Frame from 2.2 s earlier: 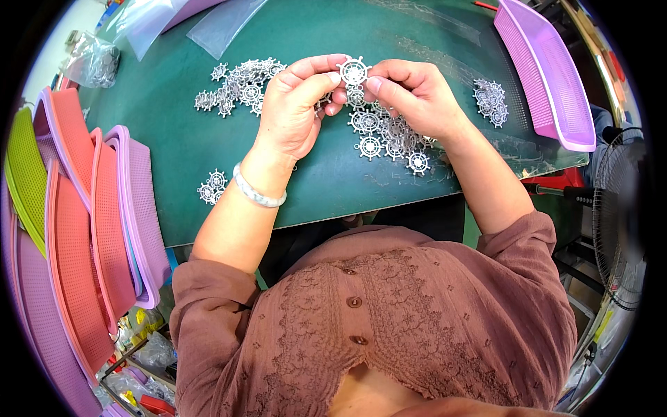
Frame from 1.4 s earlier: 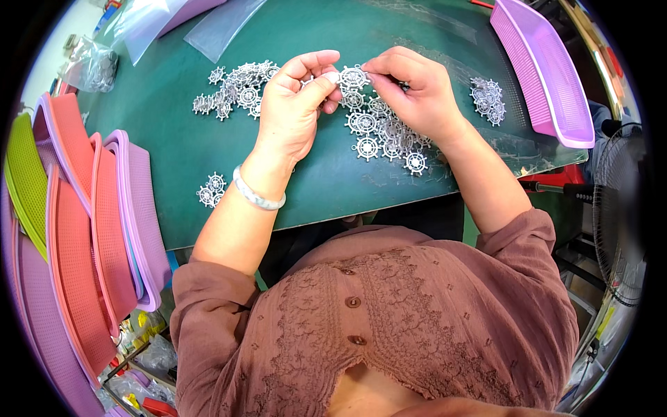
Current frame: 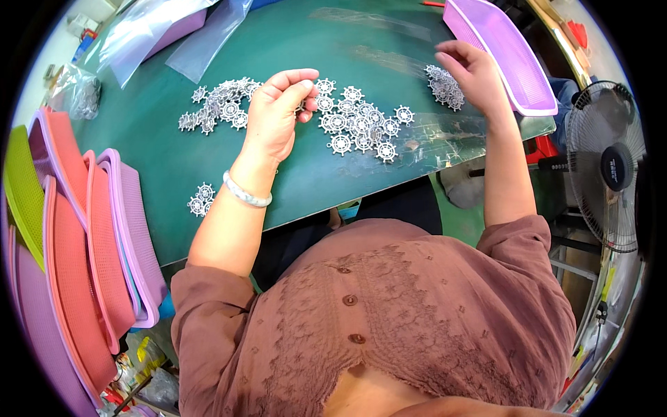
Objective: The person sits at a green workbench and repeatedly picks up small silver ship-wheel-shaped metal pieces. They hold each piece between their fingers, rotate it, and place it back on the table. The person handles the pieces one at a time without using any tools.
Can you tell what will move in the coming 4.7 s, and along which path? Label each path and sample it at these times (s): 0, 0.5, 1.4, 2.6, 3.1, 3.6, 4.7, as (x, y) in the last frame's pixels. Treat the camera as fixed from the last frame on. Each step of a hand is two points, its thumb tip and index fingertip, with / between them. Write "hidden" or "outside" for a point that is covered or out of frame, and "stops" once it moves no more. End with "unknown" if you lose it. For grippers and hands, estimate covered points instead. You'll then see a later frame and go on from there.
silver ship-wheel piece: hidden hidden (323, 87) (304, 76) stops
silver ship-wheel piece: hidden (333, 74) (332, 87) (340, 89) (340, 86) (341, 84) hidden
bunch of silver ship-wheel pieces: (300, 105) (287, 98) (286, 97) hidden (282, 102) (281, 102) (269, 88)
left hand: (308, 83)/(316, 75) (319, 86)/(316, 69) (311, 87)/(313, 84) (294, 78)/(296, 78) (286, 75)/(294, 77) (284, 75)/(293, 74) (289, 75)/(292, 64)
right hand: (439, 54)/(437, 51) (345, 14)/(304, 39) (334, 34)/(301, 62) (319, 64)/(312, 73) (319, 65)/(316, 72) (320, 63)/(317, 70) (315, 83)/(313, 79)

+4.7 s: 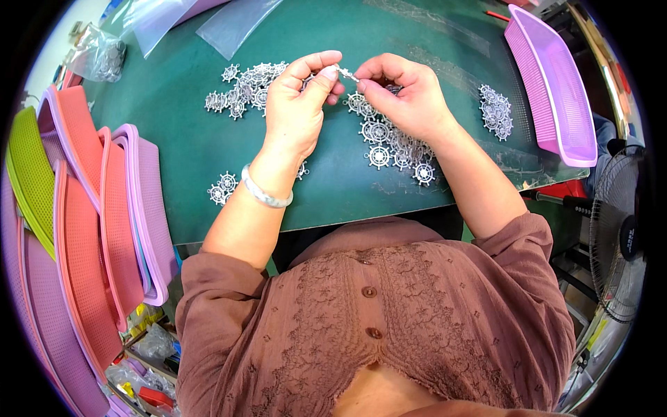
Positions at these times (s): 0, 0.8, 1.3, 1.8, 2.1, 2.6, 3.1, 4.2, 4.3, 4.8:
silver ship-wheel piece: (347, 74) (346, 76) (361, 70) (361, 67) (359, 64) (349, 66) (348, 66) (349, 75) stops
bunch of silver ship-wheel pieces: (310, 81) (319, 87) (320, 92) (321, 93) (322, 92) (329, 100) stops
left hand: (334, 71)/(338, 58) (348, 82)/(341, 60) (354, 84)/(347, 69) (354, 84)/(351, 74) (356, 83)/(351, 70) (332, 66)/(344, 73) (330, 66)/(342, 75) (326, 71)/(342, 57) stops
right hand: (362, 85)/(360, 80) (363, 82)/(360, 71) (373, 68)/(363, 63) (367, 73)/(358, 72) (367, 70)/(359, 73) (367, 68)/(362, 76) (368, 66)/(362, 75) (368, 70)/(361, 68) stops

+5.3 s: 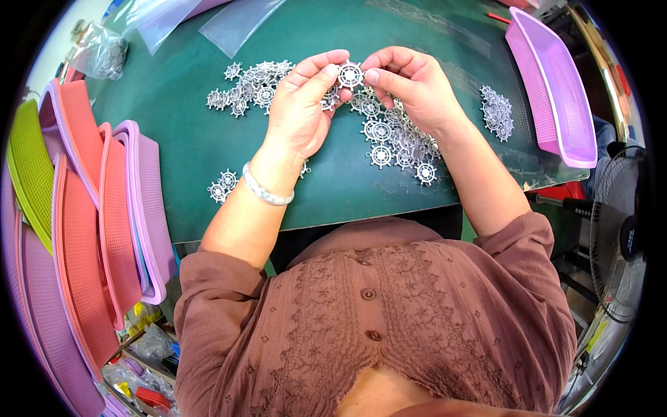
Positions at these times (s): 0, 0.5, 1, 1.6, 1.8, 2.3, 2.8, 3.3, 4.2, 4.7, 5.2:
silver ship-wheel piece: (350, 75) (339, 79) (341, 88) (345, 90) (346, 85) (340, 151) (348, 163) (355, 152) (362, 145) (303, 199) (311, 232)
bunch of silver ship-wheel pieces: (329, 99) (323, 98) (325, 100) (329, 101) (330, 102) hidden hidden hidden hidden hidden (292, 272)
left hand: (331, 67)/(343, 55) (322, 58)/(335, 55) (334, 62)/(338, 59) (333, 64)/(342, 61) (328, 59)/(347, 62) (334, 138)/(336, 125) (345, 149)/(347, 135) (352, 140)/(354, 127) (357, 145)/(362, 125) (296, 224)/(282, 190) (297, 247)/(297, 228)
right hand: (369, 75)/(364, 71) (360, 95)/(357, 89) (358, 96)/(356, 95) (360, 94)/(357, 99) (366, 86)/(364, 94) (351, 148)/(358, 150) (354, 159)/(358, 164) (361, 149)/(362, 153) (370, 145)/(370, 150) (324, 206)/(326, 203) (329, 240)/(325, 240)

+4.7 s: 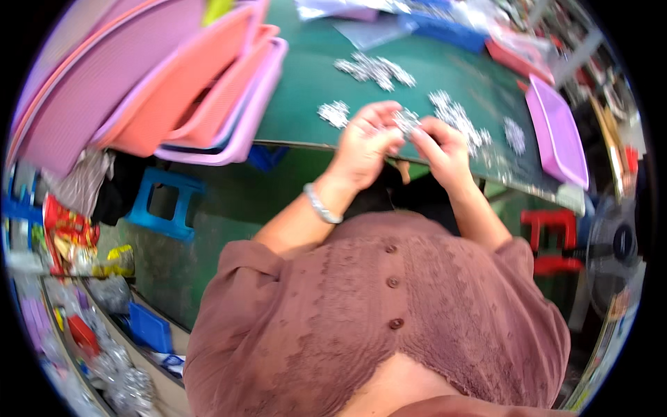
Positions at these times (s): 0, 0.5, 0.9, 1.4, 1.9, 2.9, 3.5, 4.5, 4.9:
silver ship-wheel piece: (406, 122) (413, 133) (418, 132) (419, 132) (418, 134) (438, 126) (420, 138) (433, 132) (433, 133)
silver ship-wheel piece: hidden hidden hidden (436, 165) (435, 166) (450, 158) (439, 169) (451, 164) (451, 165)
bunch of silver ship-wheel pieces: hidden (387, 162) (393, 158) (394, 157) (394, 157) (399, 143) (397, 143) (404, 145) (405, 146)
left hand: (399, 132)/(397, 110) (402, 138)/(405, 128) (408, 135)/(410, 126) (410, 135)/(411, 127) (409, 135)/(410, 129) (399, 141)/(411, 114) (397, 150)/(410, 123) (385, 114)/(417, 121) (385, 115)/(419, 123)
right hand: (416, 134)/(415, 136) (422, 144)/(417, 147) (425, 143)/(422, 148) (428, 143)/(423, 149) (426, 145)/(420, 149) (448, 137)/(441, 141) (429, 146)/(423, 152) (444, 142)/(438, 147) (443, 143)/(438, 147)

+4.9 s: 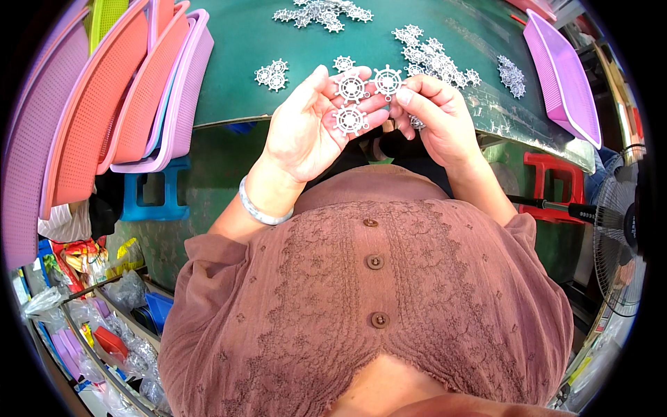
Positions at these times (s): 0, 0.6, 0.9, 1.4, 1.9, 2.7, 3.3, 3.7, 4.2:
silver ship-wheel piece: (388, 81) (389, 84) (390, 86) (390, 88) (392, 90) (377, 108) hidden hidden hidden
silver ship-wheel piece: (417, 121) (418, 123) (418, 125) (419, 127) (421, 127) (430, 99) (433, 84) (415, 68) (407, 65)
bunch of silver ship-wheel pieces: (350, 104) (351, 107) (352, 108) (353, 111) (355, 111) (369, 119) (395, 116) (387, 97) (384, 94)

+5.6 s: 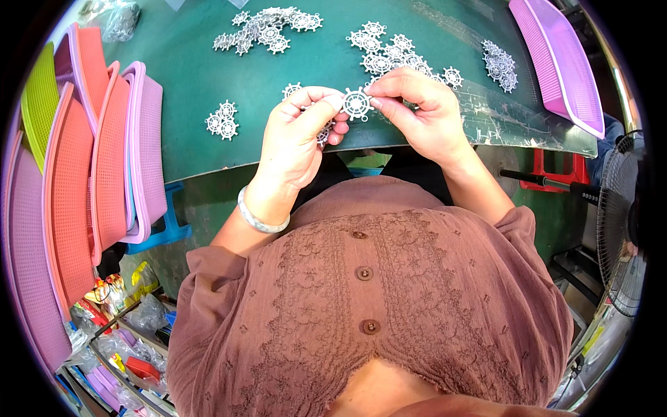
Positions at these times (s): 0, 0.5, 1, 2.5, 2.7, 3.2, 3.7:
silver ship-wheel piece: (356, 104) (355, 104) (352, 105) (352, 108) (364, 95) (331, 110) (334, 108)
right hand: (378, 101)/(373, 94) (376, 102)/(371, 94) (375, 104)/(370, 94) (376, 109)/(371, 100) (385, 91)/(380, 87) (395, 76)/(385, 70) (382, 99)/(375, 89)

